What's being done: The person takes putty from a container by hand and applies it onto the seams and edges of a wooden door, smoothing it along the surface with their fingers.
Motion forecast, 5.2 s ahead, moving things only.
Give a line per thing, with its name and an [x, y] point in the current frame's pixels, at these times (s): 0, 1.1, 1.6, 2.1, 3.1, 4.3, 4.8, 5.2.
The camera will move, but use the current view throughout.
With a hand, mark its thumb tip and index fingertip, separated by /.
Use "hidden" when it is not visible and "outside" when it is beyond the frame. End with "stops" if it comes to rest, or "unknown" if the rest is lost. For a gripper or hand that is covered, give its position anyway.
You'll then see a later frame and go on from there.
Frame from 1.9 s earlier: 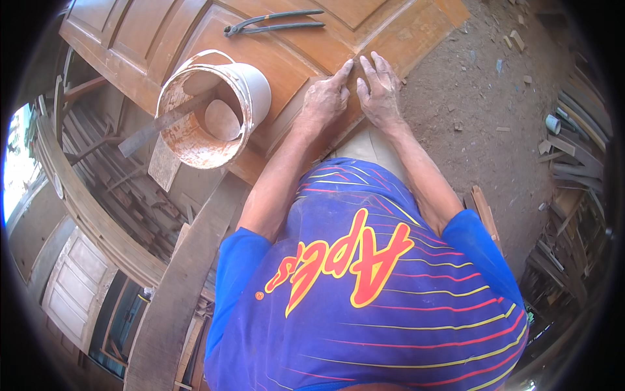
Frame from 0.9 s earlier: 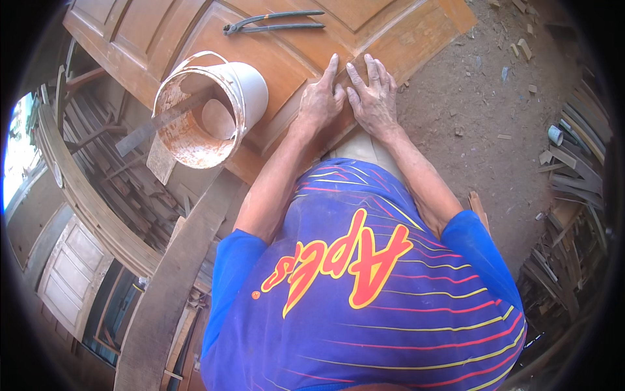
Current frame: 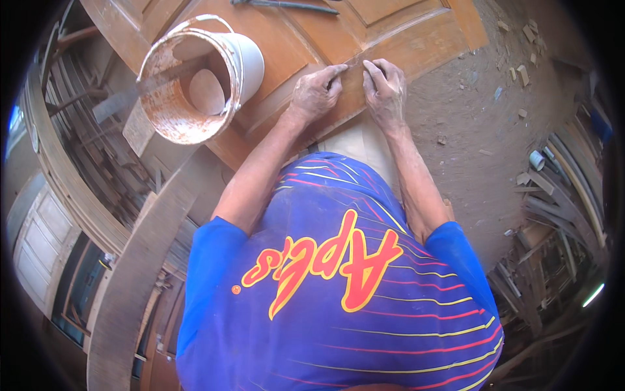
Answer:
left hand: [338, 80]/[345, 67] [328, 77]/[332, 69] [329, 73]/[331, 66] [318, 77]/[317, 68] [283, 124]/[281, 115] [349, 92]/[333, 69] [350, 90]/[326, 70] [352, 87]/[323, 69]
right hand: [365, 77]/[366, 61] [364, 72]/[347, 59] [366, 73]/[347, 67] [361, 87]/[346, 76] [243, 52]/[249, 48] [344, 60]/[344, 56] [344, 59]/[343, 53] [334, 66]/[332, 58]

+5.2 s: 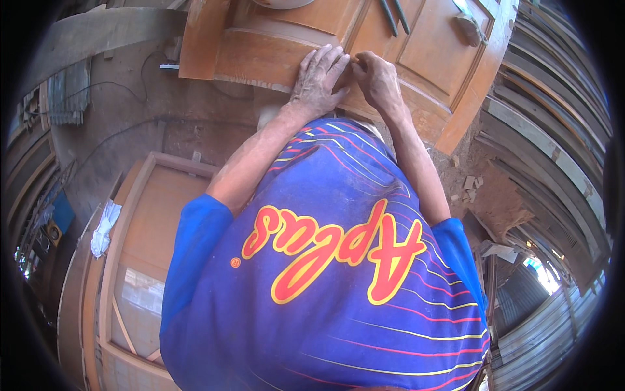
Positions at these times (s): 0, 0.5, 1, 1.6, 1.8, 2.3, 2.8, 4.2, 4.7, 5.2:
right hand: [355, 64]/[358, 58] [369, 93]/[372, 71] [361, 92]/[371, 66] [355, 96]/[366, 70] [355, 94]/[367, 67] [353, 94]/[365, 68] [355, 93]/[368, 67] [354, 103]/[361, 75] [356, 93]/[363, 67] [354, 93]/[360, 65]

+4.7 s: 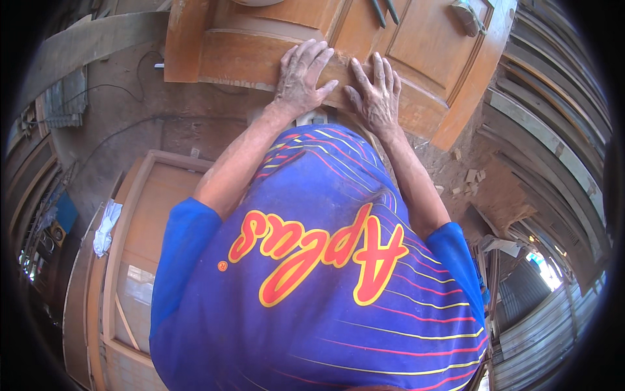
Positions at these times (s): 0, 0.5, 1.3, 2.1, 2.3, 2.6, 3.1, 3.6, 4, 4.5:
lump of tan wood putty: [351, 60] [347, 59] [349, 64] [345, 59] [345, 58] [341, 61] hidden hidden hidden [374, 54]
left hand: [332, 82]/[332, 50] [332, 82]/[332, 50] [332, 83]/[330, 51] [329, 82]/[328, 51] [329, 82]/[328, 50] [333, 78]/[327, 47] [393, 119]/[390, 97] [366, 139]/[354, 124] [361, 140]/[349, 124] [324, 128]/[314, 118]
right hand: [348, 88]/[354, 60] [346, 88]/[351, 59] [349, 102]/[353, 73] [344, 91]/[348, 64] [346, 87]/[351, 58] [350, 86]/[354, 58] [386, 53]/[395, 27] [397, 25]/[409, 2] [402, 22]/[408, 1] outside

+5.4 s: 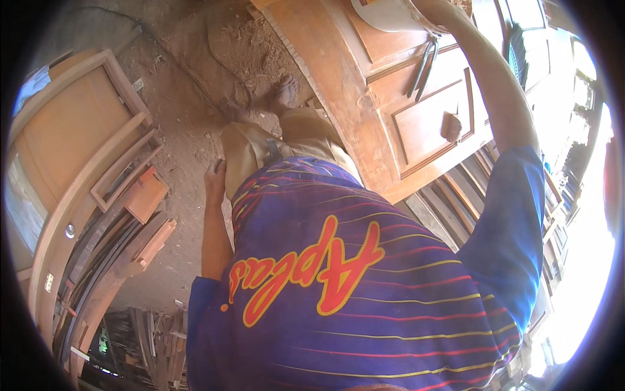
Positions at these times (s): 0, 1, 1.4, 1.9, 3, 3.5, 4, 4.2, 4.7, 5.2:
lump of tan wood putty: [366, 102] [366, 102] [379, 97] [389, 95] [386, 89] stops
left hand: [223, 161]/[220, 158] [212, 148]/[213, 147] [213, 160]/[214, 160] [220, 159]/[220, 158] [224, 154]/[225, 155] [226, 155]/[227, 156] [225, 156]/[226, 156] stops
right hand: outside/[408, 1] [392, 103]/[388, 98] [388, 98]/[386, 95] [399, 104]/[402, 97] [367, 108]/[386, 88] [363, 108]/[382, 87] [387, 107]/[397, 87] [377, 113]/[387, 92] stops

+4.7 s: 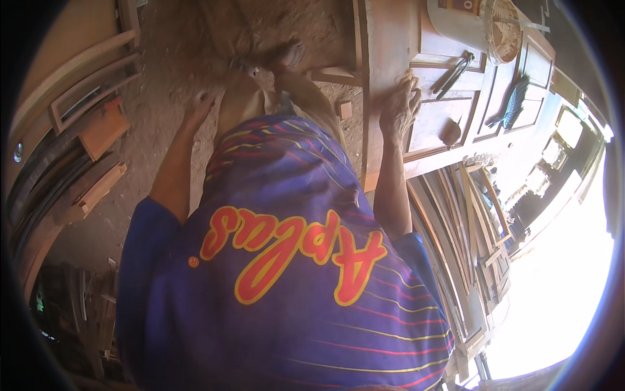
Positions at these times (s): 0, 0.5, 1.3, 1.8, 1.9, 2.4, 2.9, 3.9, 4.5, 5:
right hand: [390, 93]/[407, 78] [393, 91]/[408, 78] [407, 92]/[424, 82] [397, 90]/[414, 75] [391, 95]/[408, 79] [385, 94]/[404, 79] [390, 95]/[410, 86] [386, 83]/[406, 71] [389, 81]/[406, 70] [379, 86]/[401, 75]

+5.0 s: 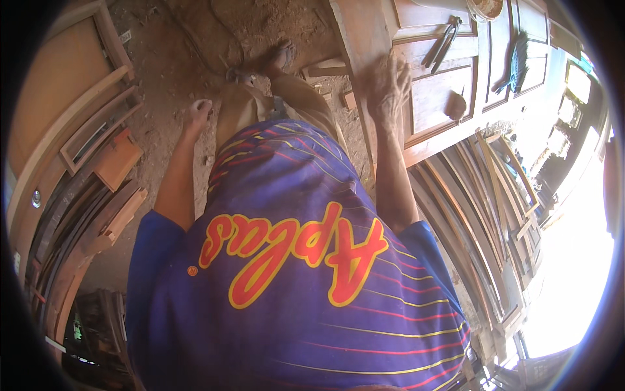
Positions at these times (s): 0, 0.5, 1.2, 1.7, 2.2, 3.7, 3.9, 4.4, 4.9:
left hand: [208, 102]/[207, 103] [206, 104]/[206, 105] [210, 101]/[210, 102] [210, 105]/[210, 105] [209, 107]/[210, 108] [210, 105]/[211, 106] [210, 110]/[210, 112] [205, 107]/[206, 109] [192, 97]/[192, 98]
right hand: [369, 71]/[390, 55] [377, 74]/[402, 64] [374, 72]/[397, 59] [372, 78]/[393, 63] [378, 71]/[400, 60] [379, 68]/[408, 64] [372, 66]/[402, 62] stops

